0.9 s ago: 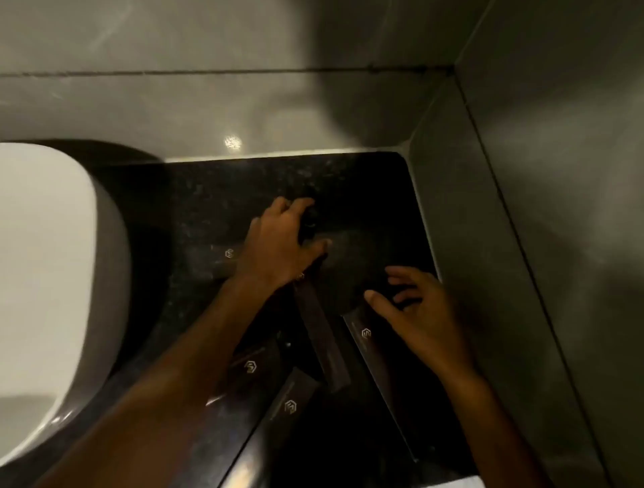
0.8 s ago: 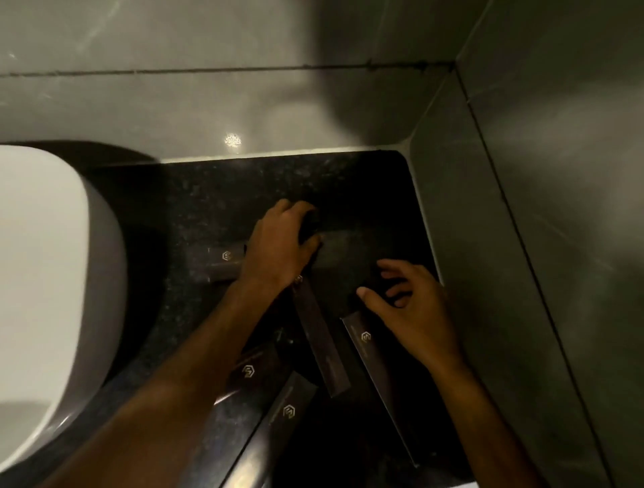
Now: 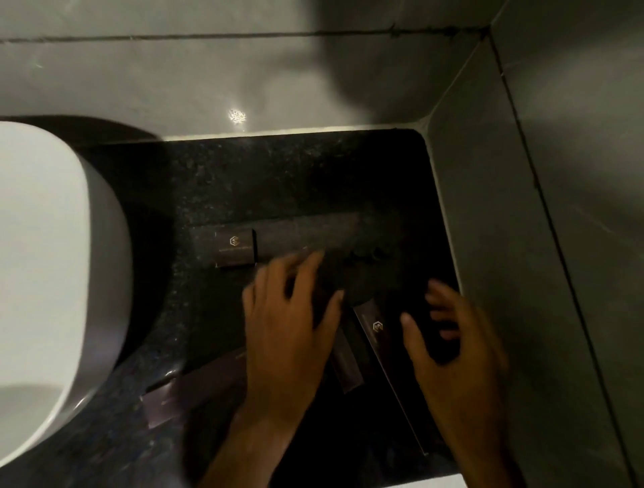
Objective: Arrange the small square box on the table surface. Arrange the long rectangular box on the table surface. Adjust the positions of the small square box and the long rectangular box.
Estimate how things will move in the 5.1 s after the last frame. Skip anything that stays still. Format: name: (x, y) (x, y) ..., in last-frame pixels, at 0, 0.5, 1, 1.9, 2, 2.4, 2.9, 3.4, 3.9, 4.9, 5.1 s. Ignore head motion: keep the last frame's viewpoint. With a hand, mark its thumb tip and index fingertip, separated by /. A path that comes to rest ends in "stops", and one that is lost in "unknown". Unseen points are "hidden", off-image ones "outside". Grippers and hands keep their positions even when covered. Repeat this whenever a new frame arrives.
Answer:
small square brown box: (234, 247) (234, 247) (234, 247) (234, 247) (234, 247) (234, 247) (234, 247) (234, 247) (226, 279) stops
long narrow brown box: (342, 357) (327, 315) (363, 406) (354, 426) stops
long narrow brown box: (396, 372) (396, 372) (421, 381) (402, 403) stops
long rectangular brown box: (253, 477) (253, 477) (253, 477) (253, 477) (253, 477) (266, 431) (285, 414) (290, 416) stops
long rectangular brown box: (206, 382) (206, 382) (206, 382) (206, 382) (206, 382) (217, 394) (215, 432) (191, 451) stops
left hand: (344, 300)/(319, 256) (373, 387)/(344, 329) outside/(375, 444) (334, 459)/(318, 415) (245, 432)/(236, 388) (219, 438)/(189, 409) (253, 470)/(210, 448) (215, 311)/(203, 259) (215, 305)/(212, 260) (226, 302)/(223, 243) (218, 329)/(184, 268)
right hand: (402, 325)/(431, 283) (390, 426)/(413, 379) (405, 446)/(433, 399) (370, 468)/(394, 426) (289, 484)/(330, 428) (253, 453)/(295, 409) (264, 462)/(293, 422) (245, 319)/(269, 260) (277, 296)/(270, 254) (274, 300)/(269, 249) (285, 324)/(293, 268)

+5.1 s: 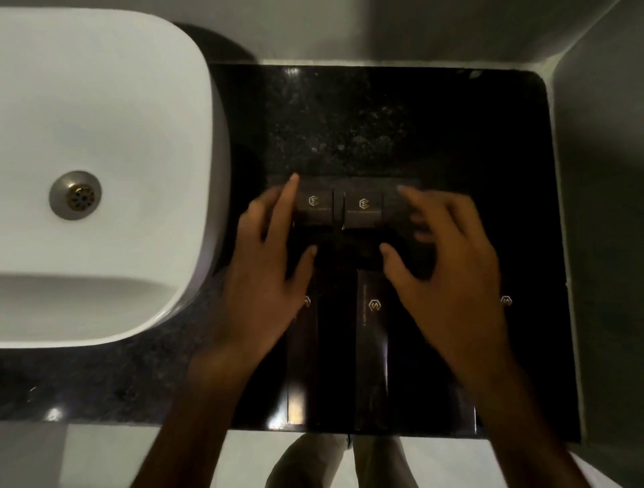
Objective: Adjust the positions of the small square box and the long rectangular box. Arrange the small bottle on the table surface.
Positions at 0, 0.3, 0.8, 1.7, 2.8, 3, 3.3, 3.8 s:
long narrow brown box: (463, 405) (463, 405) (463, 405) (457, 333) (461, 344) stops
long narrow brown box: (509, 337) (509, 337) (509, 337) (514, 349) (505, 354) stops
long rectangular brown box: (373, 349) (371, 347) (367, 347) (362, 292) stops
long rectangular brown box: (303, 350) (302, 345) (303, 345) (332, 338) stops
left hand: (314, 251)/(293, 181) (301, 391)/(285, 326) (302, 400)/(295, 332) (484, 474)/(459, 369) (476, 344)/(463, 282) (460, 233)/(438, 179) (457, 212)/(451, 186) (451, 222)/(453, 197)
right hand: (386, 254)/(405, 195) (364, 411)/(373, 347) (362, 412)/(369, 348) (486, 390)/(522, 348) (540, 331)/(556, 300) (492, 232)/(512, 199) (476, 213)/(486, 191) (479, 225)/(489, 201)

